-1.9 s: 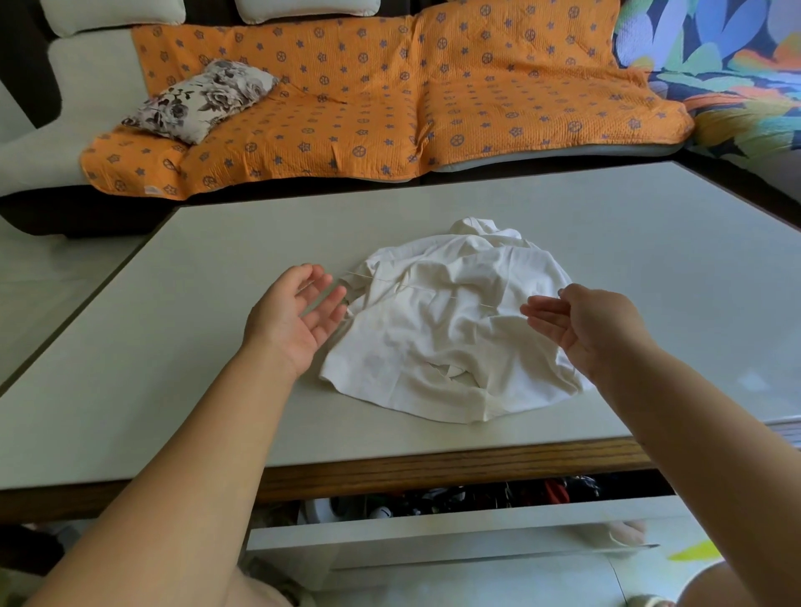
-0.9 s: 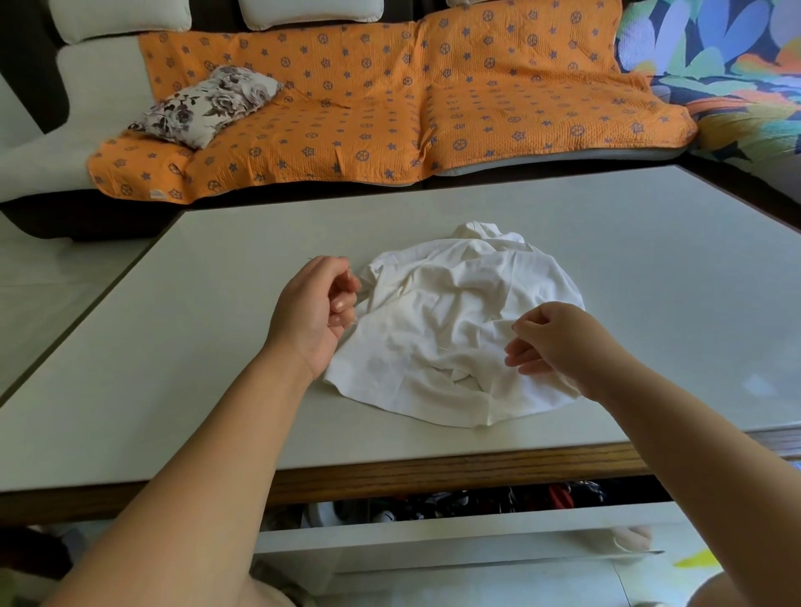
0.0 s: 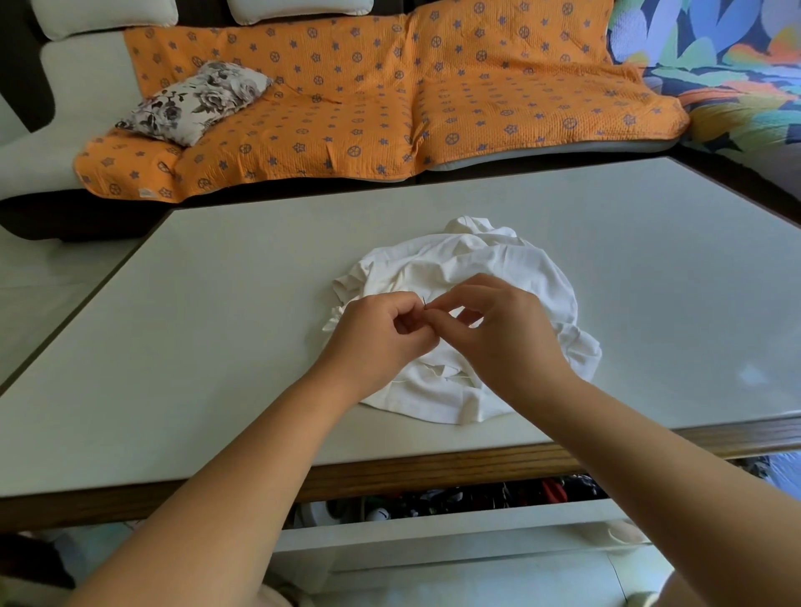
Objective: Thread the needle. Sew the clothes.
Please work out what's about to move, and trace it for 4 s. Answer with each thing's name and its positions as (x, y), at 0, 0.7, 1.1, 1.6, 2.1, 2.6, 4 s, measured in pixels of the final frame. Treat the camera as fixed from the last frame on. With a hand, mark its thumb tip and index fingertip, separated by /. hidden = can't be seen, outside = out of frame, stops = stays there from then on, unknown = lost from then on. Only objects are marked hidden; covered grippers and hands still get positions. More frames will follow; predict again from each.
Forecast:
white garment: (453, 278) (453, 278) (462, 320) (461, 319) (459, 318) (452, 305) (451, 284)
sewing needle with thread: (424, 303) (658, 196) hidden hidden hidden hidden hidden
left hand: (433, 327)/(411, 341) (425, 334)/(444, 327) (414, 358)/(429, 351) (416, 357)/(419, 352) (410, 354)/(417, 354) (400, 300)/(393, 306) (486, 316)/(490, 312)
right hand: (428, 311)/(426, 313) (641, 208)/(638, 204) (500, 320)/(497, 321) (493, 378)/(507, 394) (497, 368)/(509, 382) (514, 287)/(506, 306) (510, 309)/(505, 317)

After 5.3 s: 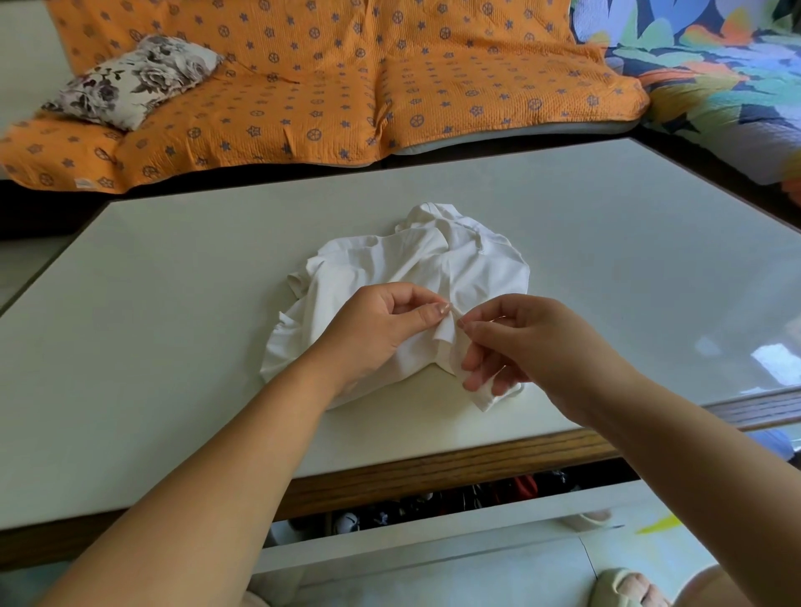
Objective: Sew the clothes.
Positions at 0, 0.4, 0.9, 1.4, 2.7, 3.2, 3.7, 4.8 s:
white garment: (407, 280) (405, 280) (406, 279) (407, 280) (407, 279) (407, 281) (407, 284) (411, 296)
sewing needle with thread: (456, 314) (453, 317) (455, 318) (457, 316) (462, 312) (462, 302) (451, 297) (534, 232)
left hand: (443, 308)/(449, 305) (442, 307)/(448, 304) (443, 309)/(447, 305) (442, 310)/(447, 304) (454, 318)/(458, 318) (455, 310)/(462, 300) (455, 316)/(465, 315) (443, 341)/(456, 341)
right hand: (469, 324)/(463, 331) (474, 330)/(463, 335) (476, 333)/(461, 337) (479, 327)/(465, 330) (477, 327)/(463, 330) (468, 309)/(466, 312) (457, 295)/(456, 305) (547, 239)/(537, 245)

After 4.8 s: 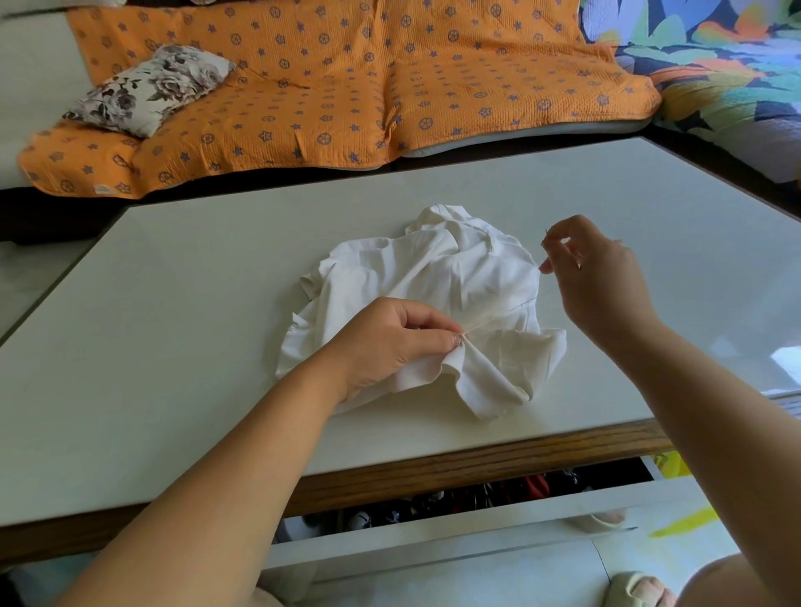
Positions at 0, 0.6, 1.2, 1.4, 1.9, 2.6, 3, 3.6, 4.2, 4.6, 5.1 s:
sewing needle with thread: (544, 233) (479, 276) (463, 330) (462, 337) (461, 344) (463, 331) (464, 334) (452, 329) (553, 245) (574, 217) (581, 238)
left hand: (454, 341)/(467, 340) (457, 337)/(467, 333) (450, 335)/(456, 333) (447, 335)/(453, 333) (447, 336)/(454, 335) (454, 337)/(459, 331) (463, 340)/(464, 337) (452, 331)/(455, 331) (441, 331)/(437, 331) (433, 332)/(424, 334) (414, 327)/(401, 331)
right hand: (558, 239)/(548, 245) (488, 281)/(487, 294) (488, 338)/(469, 344) (491, 344)/(471, 351) (487, 348)/(469, 358) (470, 339)/(463, 343) (475, 334)/(459, 326) (461, 346)/(453, 337) (533, 252)/(529, 251) (573, 230)/(568, 233) (594, 250)/(584, 257)

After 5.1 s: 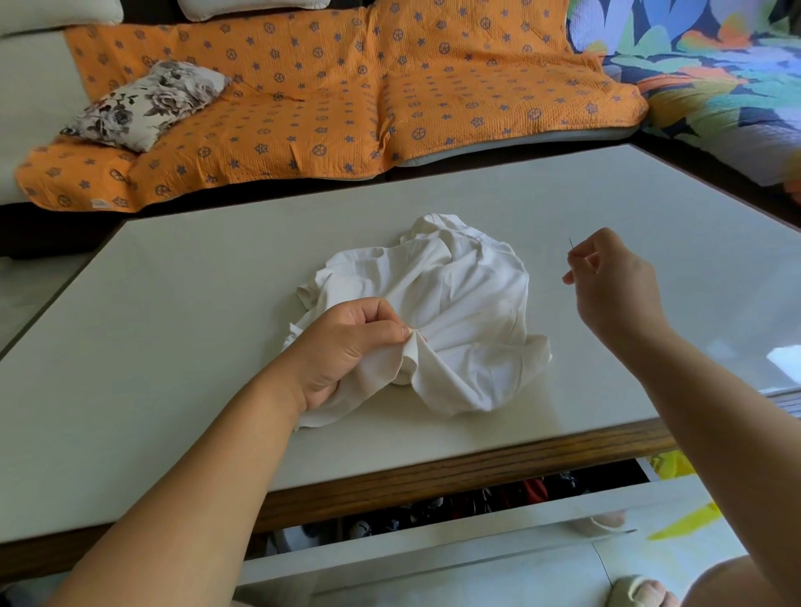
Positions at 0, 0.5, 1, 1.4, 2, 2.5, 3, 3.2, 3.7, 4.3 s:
sewing needle with thread: (571, 244) (466, 317) (464, 316) (438, 351) (438, 350) (442, 347) (450, 336) (449, 327) (497, 281) (553, 228)
left hand: (409, 335)/(396, 340) (436, 343)/(435, 339) (434, 346)/(437, 340) (432, 345)/(436, 340) (431, 343)/(434, 339) (437, 344)/(439, 342) (444, 342)/(451, 331) (447, 347)/(458, 340) (445, 345)/(455, 340) (441, 357)/(452, 353)
right hand: (583, 256)/(575, 263) (459, 333)/(457, 345) (467, 331)/(465, 340) (446, 353)/(443, 369) (458, 363)/(438, 366) (451, 353)/(445, 365) (454, 339)/(456, 348) (454, 332)/(451, 328) (516, 268)/(504, 274) (559, 244)/(553, 240)

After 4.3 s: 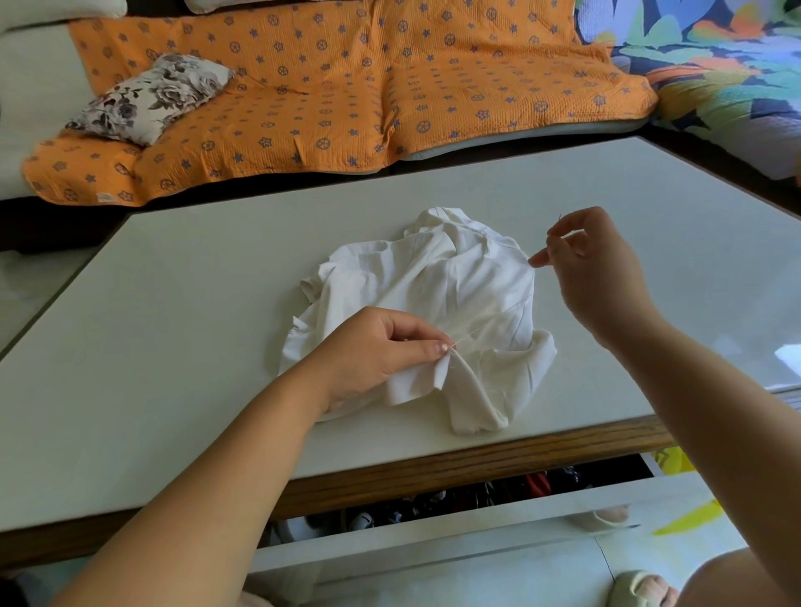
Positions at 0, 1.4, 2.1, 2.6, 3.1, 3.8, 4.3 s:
sewing needle with thread: (558, 220) (449, 321) (449, 335) (450, 340) (448, 349) (442, 349) (448, 326)
left hand: (444, 350)/(455, 346) (433, 346)/(440, 338) (433, 347)/(443, 334) (435, 343)/(440, 340) (434, 343)/(441, 343) (440, 345)/(444, 345) (445, 338)/(447, 336)
right hand: (564, 237)/(558, 233) (460, 329)/(455, 339) (478, 341)/(458, 345) (479, 347)/(462, 352) (474, 352)/(457, 359) (454, 351)/(445, 357) (458, 352)/(453, 347)

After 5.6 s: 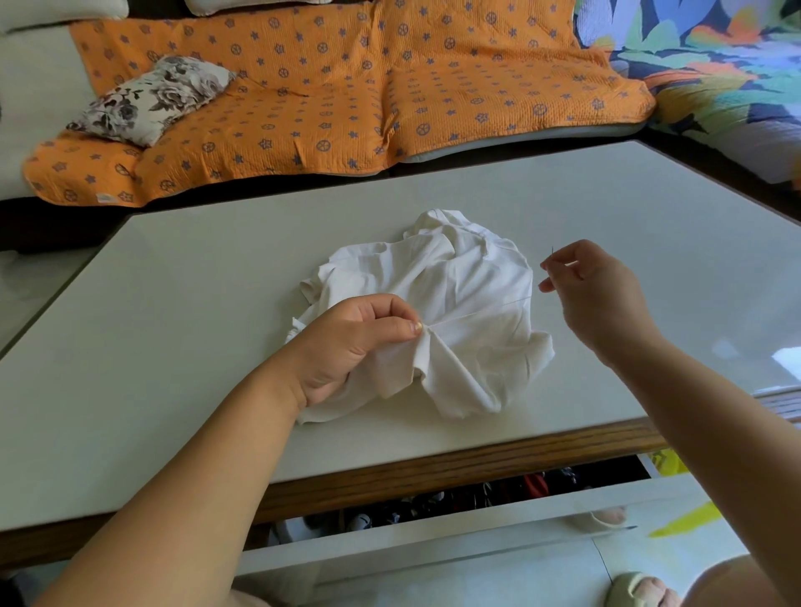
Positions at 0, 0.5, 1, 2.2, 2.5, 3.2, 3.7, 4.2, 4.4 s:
sewing needle with thread: (552, 252) (526, 262) (432, 338) (430, 339) (435, 335) (441, 320) (536, 247) (557, 220) (545, 232)
left hand: (418, 331)/(418, 332) (417, 332)/(414, 329) (427, 334)/(429, 334) (423, 337)/(424, 332) (430, 338)/(431, 334) (445, 335)/(455, 330) (442, 336)/(448, 334) (439, 351)/(448, 349) (433, 354)/(444, 351)
right hand: (558, 261)/(547, 268) (540, 264)/(530, 272) (443, 343)/(432, 353) (444, 346)/(431, 353) (440, 336)/(440, 352) (450, 322)/(445, 324) (522, 257)/(513, 259) (554, 230)/(551, 233) (548, 247)/(543, 251)

